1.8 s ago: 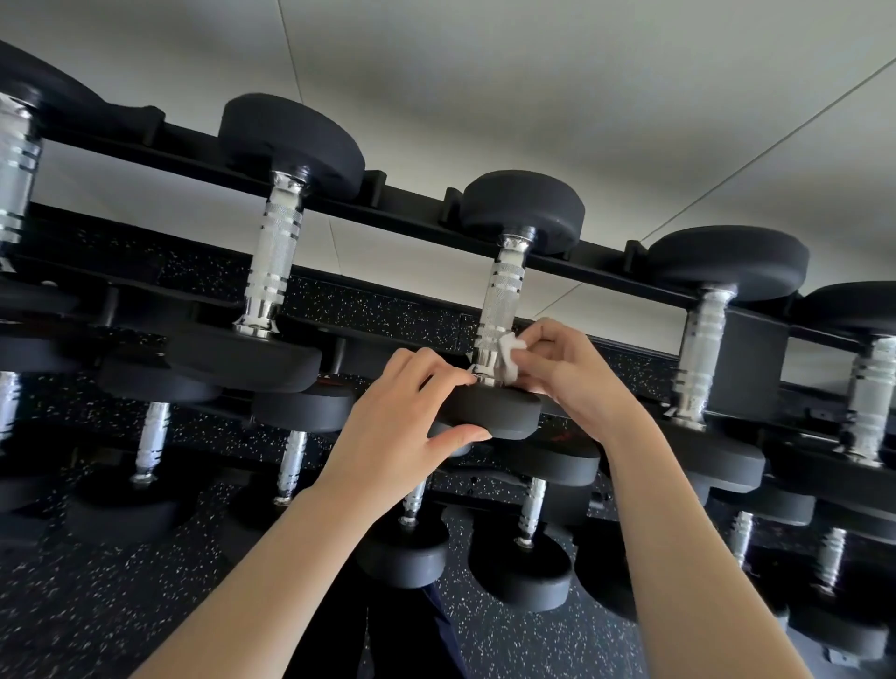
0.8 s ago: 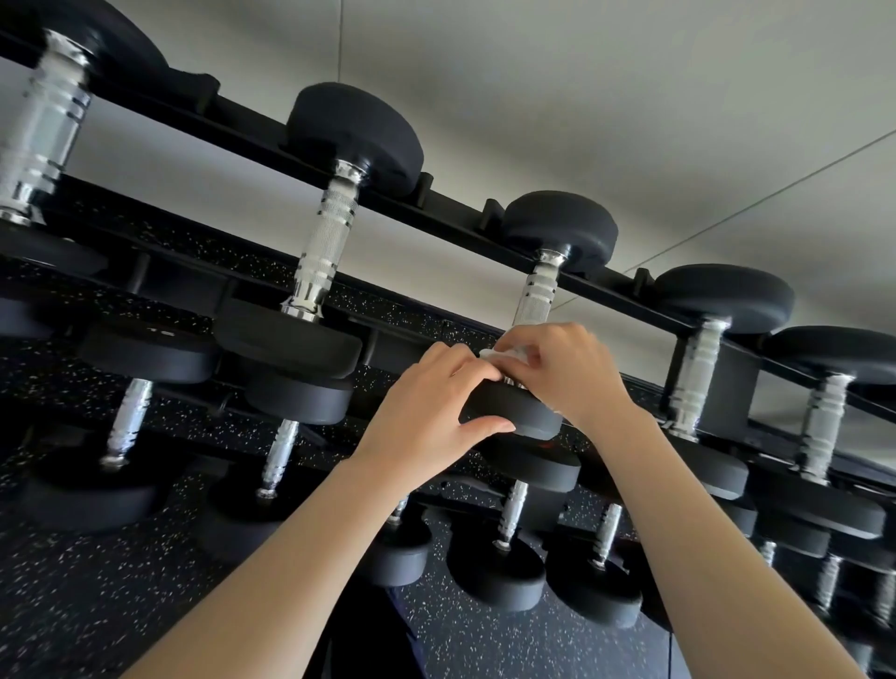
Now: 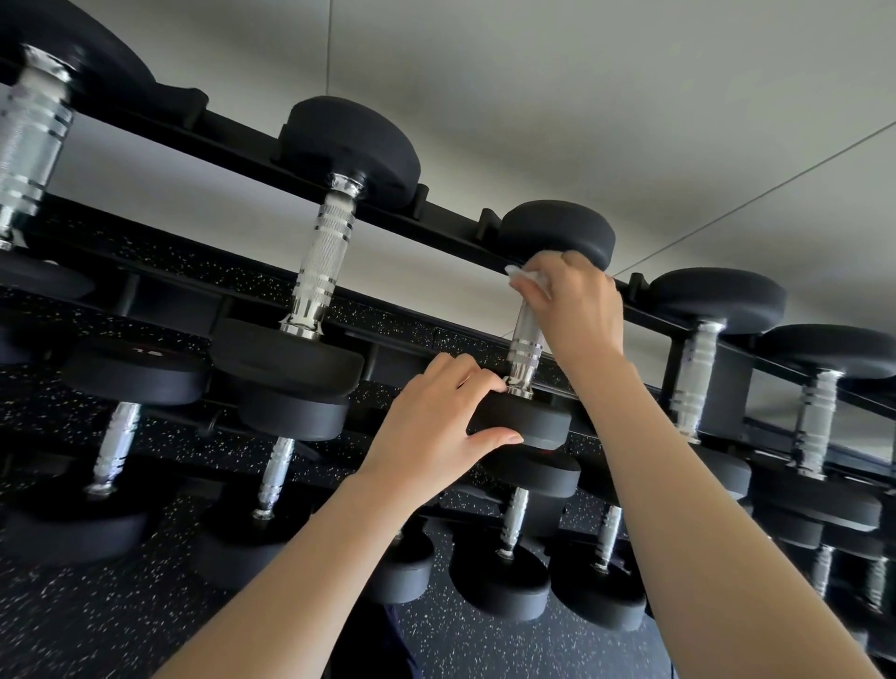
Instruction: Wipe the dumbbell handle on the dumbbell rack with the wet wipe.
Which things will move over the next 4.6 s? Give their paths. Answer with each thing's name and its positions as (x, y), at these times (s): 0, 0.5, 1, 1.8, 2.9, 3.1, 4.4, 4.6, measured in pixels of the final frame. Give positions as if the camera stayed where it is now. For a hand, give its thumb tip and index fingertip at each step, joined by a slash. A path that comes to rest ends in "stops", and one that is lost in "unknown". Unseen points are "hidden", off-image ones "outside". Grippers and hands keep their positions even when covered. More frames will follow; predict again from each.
white wet wipe: (526, 277) (547, 299) (715, 390) (718, 332) (706, 421) (708, 403) (700, 408) (699, 425)
left hand: (520, 430)/(497, 390) (522, 433)/(499, 389) (643, 463)/(610, 410) (737, 491)/(694, 443) stops
right hand: (515, 271)/(532, 268) (544, 298)/(555, 298) (723, 384)/(730, 388) (728, 329)/(728, 328) (700, 424)/(713, 424) (707, 402)/(718, 399) (693, 413)/(708, 409) (696, 432)/(710, 429)

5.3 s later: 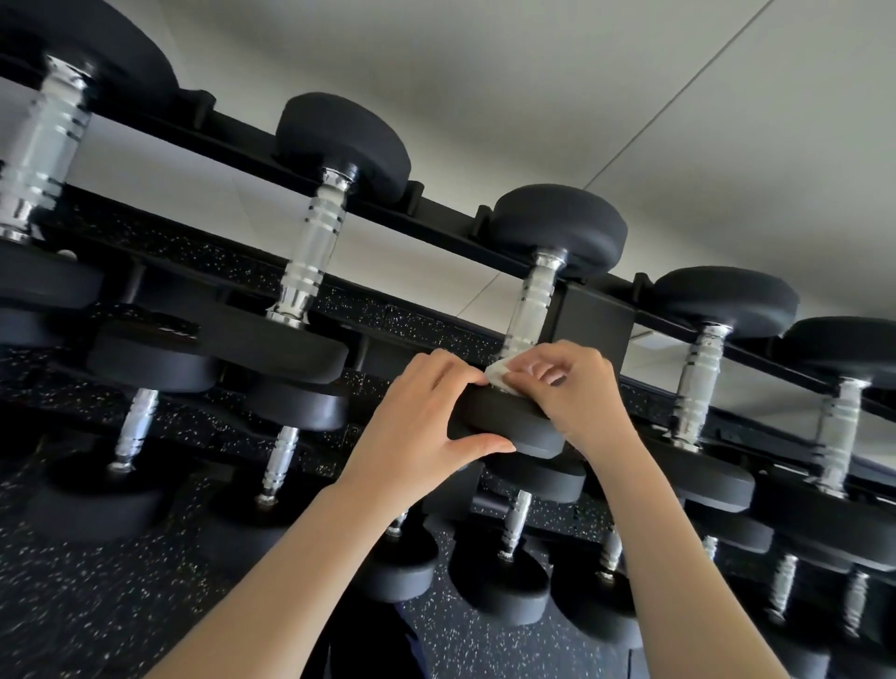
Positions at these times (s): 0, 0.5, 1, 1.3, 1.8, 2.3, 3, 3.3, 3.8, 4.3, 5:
white wet wipe: (501, 372) (493, 364) (485, 361) (492, 346) (490, 338) (495, 337) (522, 260) (533, 275) (532, 354) (768, 422) (744, 347)
left hand: (511, 442)/(484, 386) (509, 439)/(484, 382) (508, 439)/(483, 384) (506, 437)/(479, 382) (505, 436)/(477, 381) (504, 434)/(477, 382) (505, 434)/(478, 382) (506, 437)/(478, 382) (512, 443)/(483, 385) (691, 488)/(651, 420) (739, 504)/(694, 447)
right hand: (505, 372)/(505, 371) (476, 357)/(488, 364) (478, 354)/(485, 357) (479, 336)/(493, 329) (489, 324)/(502, 325) (499, 331)/(506, 329) (530, 251)/(540, 268) (543, 278)/(550, 282) (539, 348)/(546, 352) (783, 412)/(787, 421) (754, 348)/(756, 346)

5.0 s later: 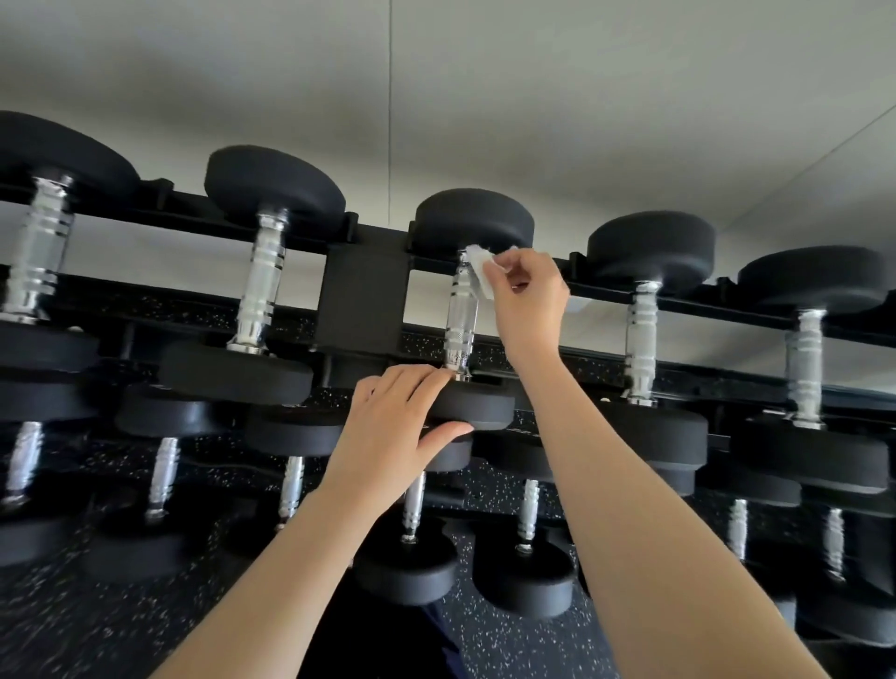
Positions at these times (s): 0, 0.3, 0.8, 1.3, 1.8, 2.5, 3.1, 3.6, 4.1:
white wet wipe: (482, 266) (463, 258) (446, 348) (468, 341) (481, 265) (485, 272) (486, 290) (480, 317) (472, 343)
right hand: (492, 265)/(492, 262) (473, 258)/(476, 257) (450, 350)/(456, 347) (477, 338)/(477, 336) (486, 269)/(487, 265) (479, 286)/(480, 276) (476, 302)/(484, 297) (480, 323)/(488, 328) (472, 352)/(488, 349)

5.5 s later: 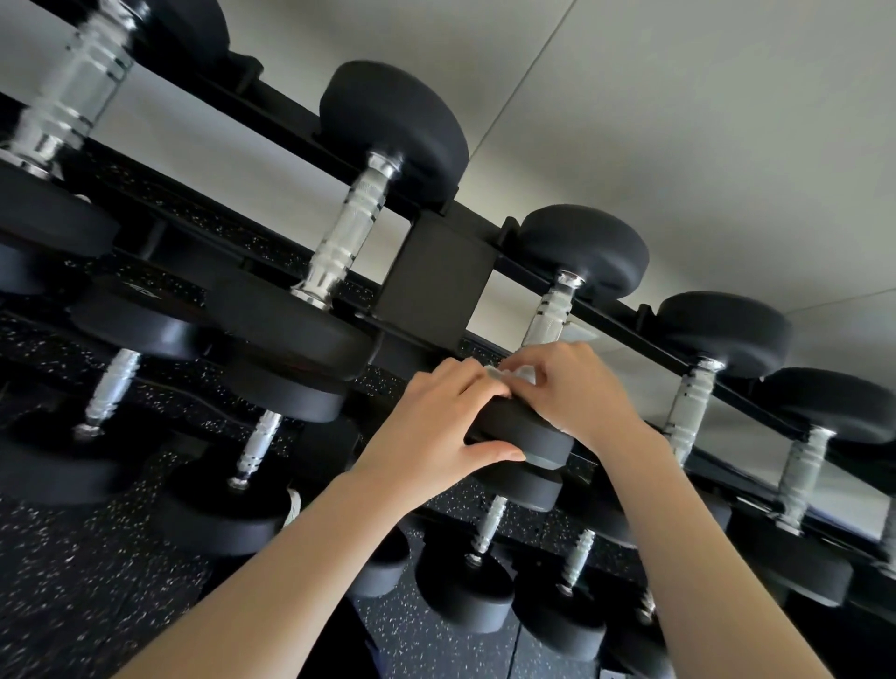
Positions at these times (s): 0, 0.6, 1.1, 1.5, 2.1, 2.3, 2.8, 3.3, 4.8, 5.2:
white wet wipe: (510, 372) (511, 358) (544, 285) (553, 282) (576, 346) (643, 384) (775, 451) (714, 367) (721, 385) (720, 385)
left hand: (521, 450)/(505, 399) (522, 446)/(502, 396) (521, 446)/(505, 395) (522, 446)/(505, 396) (529, 452)/(507, 392) (581, 474)/(564, 392) (725, 549)/(688, 479) (725, 546)/(700, 481) stops
right hand: (494, 369)/(496, 368) (498, 350)/(502, 344) (536, 277)/(545, 274) (558, 284)/(567, 286) (585, 344)/(585, 343) (652, 380)/(654, 381) (785, 449)/(785, 449) (726, 373)/(721, 368) (722, 380)/(732, 381) (713, 386)/(722, 394)

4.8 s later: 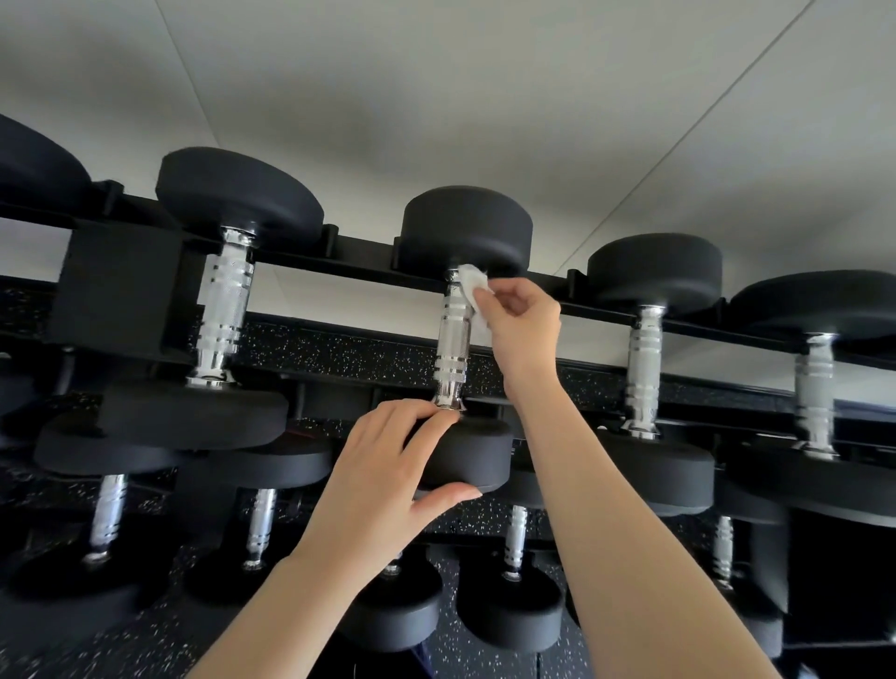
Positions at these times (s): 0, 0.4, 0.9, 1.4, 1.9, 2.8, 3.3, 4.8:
white wet wipe: (476, 295) (481, 295) (484, 291) (479, 338) (470, 386) (424, 389) (426, 387) (445, 280)
left hand: (476, 480)/(453, 411) (479, 481)/(454, 412) (478, 481)/(455, 414) (478, 481)/(454, 415) (475, 482)/(452, 416) (441, 490)/(423, 409) stops
right hand: (478, 289)/(483, 286) (478, 300)/(483, 305) (471, 304)/(464, 293) (466, 350)/(479, 348) (465, 400)/(477, 396) (429, 388)/(420, 384) (414, 387)/(422, 386) (454, 283)/(469, 275)

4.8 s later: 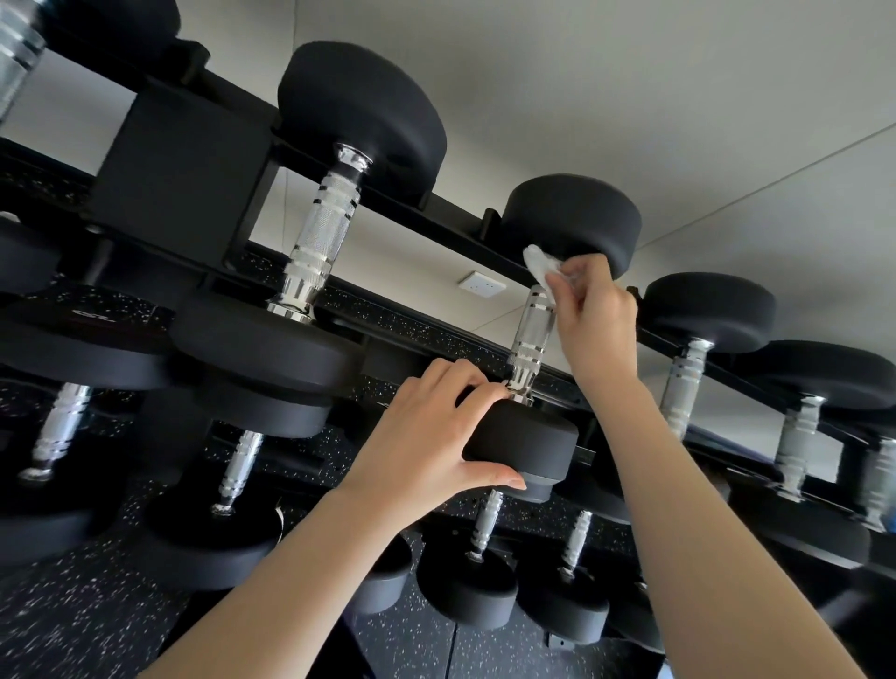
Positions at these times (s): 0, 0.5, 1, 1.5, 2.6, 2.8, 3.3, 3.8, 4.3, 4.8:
white wet wipe: (542, 267) (572, 337) (762, 411) (716, 358) (668, 418) (668, 439) (686, 429) (705, 364) (714, 353) (715, 355)
left hand: (522, 473)/(500, 390) (534, 479)/(500, 393) (708, 518)/(660, 447) (715, 524)/(685, 462) (714, 523)/(688, 460) (710, 523)/(681, 461) (713, 521)/(686, 462) stops
right hand: (554, 273)/(565, 269) (580, 338)/(584, 345) (770, 420)/(774, 424) (730, 362)/(727, 360) (678, 426)/(685, 422) (678, 445)/(684, 442) (691, 436)/(697, 431) (705, 372)/(710, 366) (699, 362)/(714, 365) (705, 357)/(719, 374)

